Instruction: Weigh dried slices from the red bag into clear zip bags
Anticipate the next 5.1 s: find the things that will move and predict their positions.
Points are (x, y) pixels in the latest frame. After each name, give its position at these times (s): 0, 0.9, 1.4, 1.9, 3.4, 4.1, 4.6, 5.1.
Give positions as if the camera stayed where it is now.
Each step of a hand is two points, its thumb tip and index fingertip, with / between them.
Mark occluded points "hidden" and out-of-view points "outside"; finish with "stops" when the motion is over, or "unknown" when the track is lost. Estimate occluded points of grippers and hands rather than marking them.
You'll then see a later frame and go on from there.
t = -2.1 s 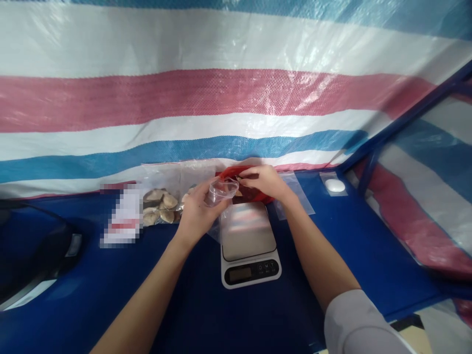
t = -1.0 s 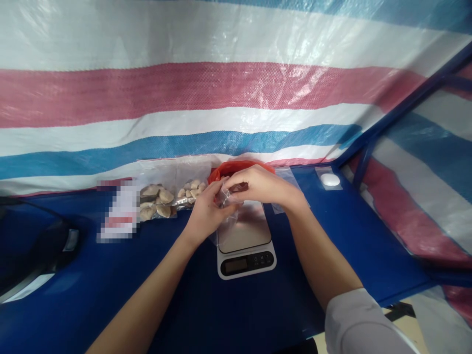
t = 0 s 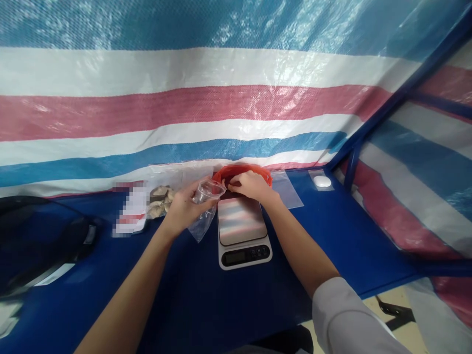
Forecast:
clear zip bag: (206, 207) (212, 204) (217, 207) (216, 209) (207, 199) (210, 200) (215, 206) (213, 207)
dried slice: hidden hidden hidden hidden hidden (235, 178) (227, 182) (223, 187)
left hand: (220, 199)/(213, 178) (223, 196)/(219, 176) (231, 201)/(226, 180) (231, 200)/(227, 185) (218, 191)/(210, 178) (220, 194)/(213, 178) (228, 200)/(225, 185) (224, 200)/(223, 186)
right hand: (230, 186)/(232, 190) (231, 185)/(228, 187) (227, 189)/(222, 191) unknown

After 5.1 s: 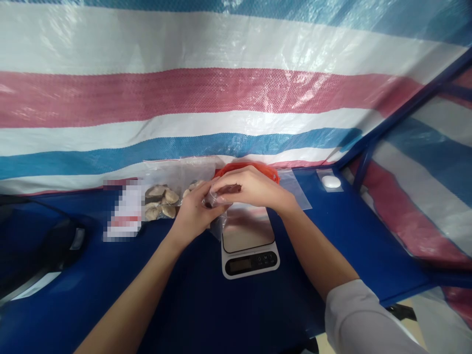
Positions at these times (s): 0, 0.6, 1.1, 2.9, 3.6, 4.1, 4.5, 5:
clear zip bag: (217, 210) (213, 203) (211, 202) (217, 209) (211, 203) (212, 203) (213, 203) (218, 209)
left hand: (229, 203)/(227, 186) (224, 196)/(215, 178) (222, 195)/(212, 175) (232, 203)/(229, 185) (224, 194)/(213, 176) (223, 194)/(215, 176) (224, 196)/(216, 177) (234, 205)/(231, 185)
right hand: (220, 197)/(213, 197) (232, 190)/(232, 187) (232, 191)/(227, 186) (226, 194)/(217, 193) (227, 178)/(230, 180) (228, 180)/(227, 181) (234, 179)/(231, 180) unknown

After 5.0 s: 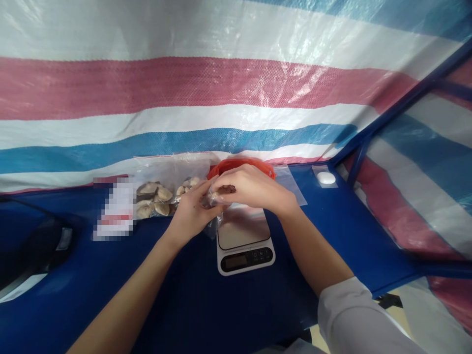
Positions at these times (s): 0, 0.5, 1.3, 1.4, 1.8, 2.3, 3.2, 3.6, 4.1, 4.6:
clear zip bag: (212, 206) (212, 206) (230, 207) (238, 210) (243, 211) (243, 209) (243, 209) (243, 209) (243, 209) (247, 214)
dried slice: (228, 179) (224, 189) hidden hidden hidden hidden hidden hidden hidden hidden
left hand: (229, 202)/(226, 182) (228, 201)/(222, 176) (235, 221)/(226, 191) (233, 224)/(226, 197) (231, 227)/(228, 206) (214, 225)/(213, 206) (211, 233)/(209, 212) (210, 232)/(207, 211) (210, 232)/(208, 213) (226, 225)/(227, 207)

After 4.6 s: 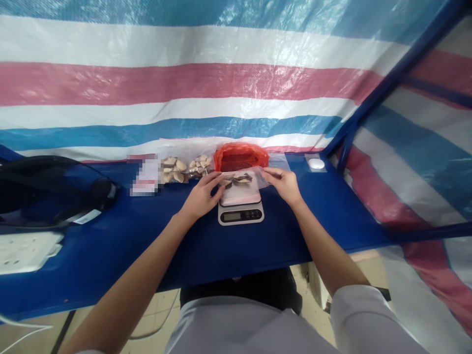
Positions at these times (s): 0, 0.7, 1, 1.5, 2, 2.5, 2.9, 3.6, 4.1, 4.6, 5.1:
left hand: (224, 187)/(226, 177) (227, 184)/(230, 178) (232, 165)/(235, 159) (239, 160)/(239, 161) (231, 156)/(227, 162) (234, 158)/(231, 165) (229, 158)/(228, 162) (227, 165)/(226, 169) (225, 165)/(224, 167) (226, 167)/(226, 168) (228, 169)/(228, 172)
right hand: (261, 174)/(261, 170) (256, 178)/(255, 174) (250, 169)/(246, 166) (248, 159)/(244, 158) (251, 157)/(249, 155) (250, 153)/(248, 155) (250, 158)/(249, 161) (250, 161)/(250, 166) (248, 163)/(249, 168) (245, 164)/(245, 170) (243, 165)/(244, 174)

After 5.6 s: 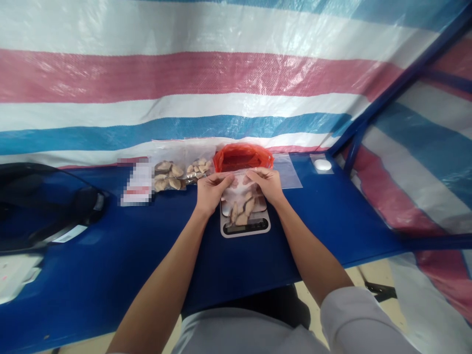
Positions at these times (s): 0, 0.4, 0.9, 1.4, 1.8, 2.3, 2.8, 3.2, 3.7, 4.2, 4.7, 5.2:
clear zip bag: (241, 200) (241, 200) (241, 200) (240, 202) (240, 201) (241, 200) (241, 201) (242, 202) (240, 202) (240, 202) (240, 198) (217, 179)
left hand: (235, 176)/(234, 178) (234, 176)/(232, 176) (236, 178)/(234, 178) (238, 180)/(236, 180) (236, 178)/(235, 179) (234, 177)/(232, 182) (233, 175)/(232, 181) (235, 176)/(234, 180) (235, 176)/(233, 177) (233, 176)/(233, 179) (228, 174)/(228, 176) (203, 154)/(205, 161)
right hand: (246, 172)/(246, 178) (248, 171)/(247, 177) (247, 172)/(247, 179) (245, 175)/(245, 182) (247, 173)/(247, 178) (244, 174)/(244, 177) (243, 175)/(242, 177) (243, 176)/(241, 178) (245, 173)/(244, 178) (247, 172)/(246, 175) (248, 168)/(247, 171) (225, 176)/(226, 170)

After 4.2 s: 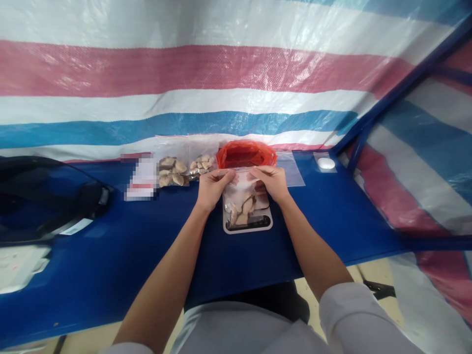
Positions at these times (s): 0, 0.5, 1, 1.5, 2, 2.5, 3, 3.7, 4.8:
clear zip bag: (242, 199) (242, 195) (221, 176) (192, 152) (193, 154) (194, 160) stops
left hand: (236, 173)/(236, 176) (231, 170)/(231, 173) (206, 150)/(209, 158) (169, 158)/(174, 155) (175, 166)/(178, 157) (178, 164)/(181, 154) (178, 163)/(181, 153) (213, 201)/(214, 188) (215, 202)/(216, 188)
right hand: (249, 169)/(248, 172) (251, 165)/(249, 168) (228, 173)/(229, 167) (202, 143)/(202, 142) (200, 141)/(201, 128) (188, 160)/(188, 153) (212, 165)/(207, 160) (270, 195)/(265, 184) (270, 196)/(266, 184)

